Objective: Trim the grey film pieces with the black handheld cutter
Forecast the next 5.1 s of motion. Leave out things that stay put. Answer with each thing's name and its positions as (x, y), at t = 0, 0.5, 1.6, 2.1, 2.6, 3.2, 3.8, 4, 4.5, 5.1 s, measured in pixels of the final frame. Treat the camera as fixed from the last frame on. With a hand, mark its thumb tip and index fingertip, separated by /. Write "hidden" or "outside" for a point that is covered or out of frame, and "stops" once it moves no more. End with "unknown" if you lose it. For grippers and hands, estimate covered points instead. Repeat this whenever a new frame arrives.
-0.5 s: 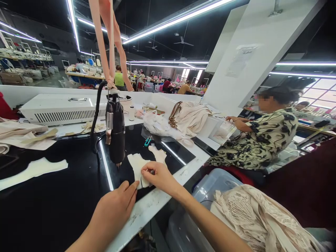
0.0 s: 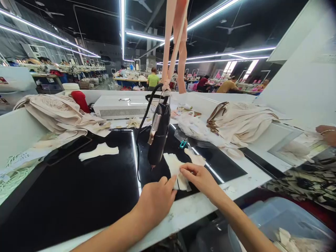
grey translucent film piece: (177, 175) (181, 145) (161, 194) (143, 208) (136, 210) (129, 200) (125, 193) (120, 194) (121, 190) (121, 190)
left hand: (172, 191)/(174, 178) (172, 191)/(174, 181) (164, 184)/(157, 190) (144, 192)/(140, 199) (139, 191)/(134, 197) (131, 186)/(126, 191) (125, 176)/(127, 175) (121, 173)/(120, 172) (113, 170)/(114, 168) (113, 171)/(113, 169)
right hand: (181, 169)/(181, 176) (199, 141)/(195, 144) (173, 186)/(168, 183) (158, 209)/(154, 202) (153, 210)/(153, 210) (148, 197)/(149, 205) (145, 192)/(141, 189) (148, 197)/(143, 198) (207, 174)/(203, 174) (203, 167)/(201, 171)

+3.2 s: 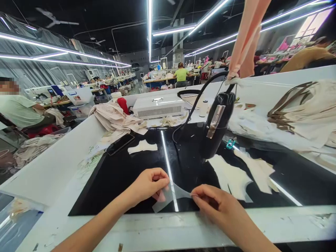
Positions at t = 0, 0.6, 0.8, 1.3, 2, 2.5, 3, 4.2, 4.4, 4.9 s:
grey translucent film piece: (171, 194) (165, 187) (161, 187) (162, 183) stops
grey translucent film piece: hidden hidden hidden hidden hidden (264, 160) (263, 165) (315, 139) (300, 142) (251, 177)
left hand: (173, 181)/(167, 185) (165, 171)/(165, 170) (162, 167)/(159, 166) (153, 164)/(152, 162) (153, 165)/(152, 163) (152, 163)/(152, 162) unknown
right hand: (192, 195)/(193, 204) (187, 191)/(182, 186) (190, 196)/(185, 196) (276, 184)/(267, 183) (266, 174)/(262, 179) (279, 161)/(277, 167) (269, 164)/(266, 168) outside outside (259, 177)/(254, 168)

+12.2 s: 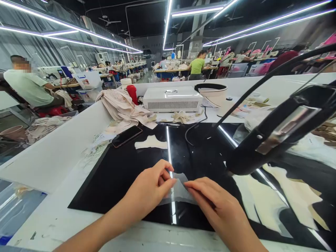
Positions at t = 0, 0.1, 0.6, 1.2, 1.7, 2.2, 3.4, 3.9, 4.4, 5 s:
black handheld cutter: (278, 132) (278, 132) (278, 132) (278, 132) (278, 132) (278, 132) (278, 132) (278, 132) (279, 130) (244, 141)
grey translucent film piece: (177, 190) (177, 190) (176, 191) (175, 191) (173, 190) (176, 184) (176, 183) (185, 191) (193, 203) (195, 204)
left hand: (174, 181)/(173, 177) (170, 181)/(170, 178) (169, 186)/(166, 193) (168, 185)/(166, 190) (163, 180)/(161, 184) (174, 195)/(180, 195) (181, 194)/(180, 193) (183, 195)/(181, 198) (182, 206)/(186, 204) (185, 209)/(189, 201)

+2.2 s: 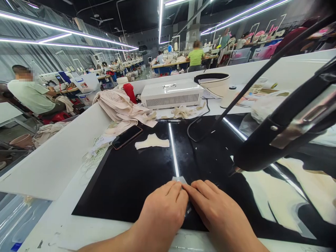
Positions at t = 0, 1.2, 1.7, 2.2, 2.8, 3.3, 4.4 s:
black handheld cutter: (286, 126) (286, 126) (286, 126) (295, 119) (243, 135) (241, 136) (225, 137)
grey translucent film piece: (180, 183) (181, 182) (191, 190) (200, 202) (202, 204) stops
left hand: (179, 196)/(185, 195) (187, 193)/(185, 192) (189, 195)/(187, 197) (188, 206)/(193, 204) (191, 209)/(195, 200) stops

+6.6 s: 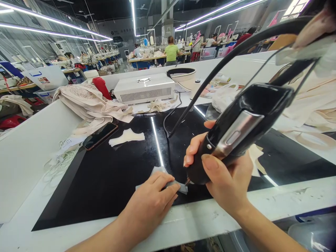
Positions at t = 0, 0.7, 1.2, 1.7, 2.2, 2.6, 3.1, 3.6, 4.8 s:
black handheld cutter: (239, 133) (242, 131) (251, 135) (245, 131) (173, 135) (155, 138) (152, 142) (148, 142) (161, 134)
grey translucent film piece: (167, 178) (166, 178) (164, 177) (168, 182) (152, 183) (155, 189) (151, 191) (151, 193) (155, 185)
left hand: (175, 194)/(181, 188) (177, 196)/(181, 187) (176, 195)/(181, 187) (164, 191)/(170, 179) (141, 194)/(143, 185) (142, 195)/(143, 195) (134, 203)/(141, 198) (136, 211)/(144, 202) (136, 193)/(144, 183)
right hand: (201, 154)/(209, 136) (202, 151)/(212, 141) (208, 159)/(215, 130) (204, 158)/(212, 144) (138, 161)/(153, 143) (122, 161)/(144, 140) (120, 168)/(143, 142) (116, 169)/(138, 142) (133, 158)/(154, 129)

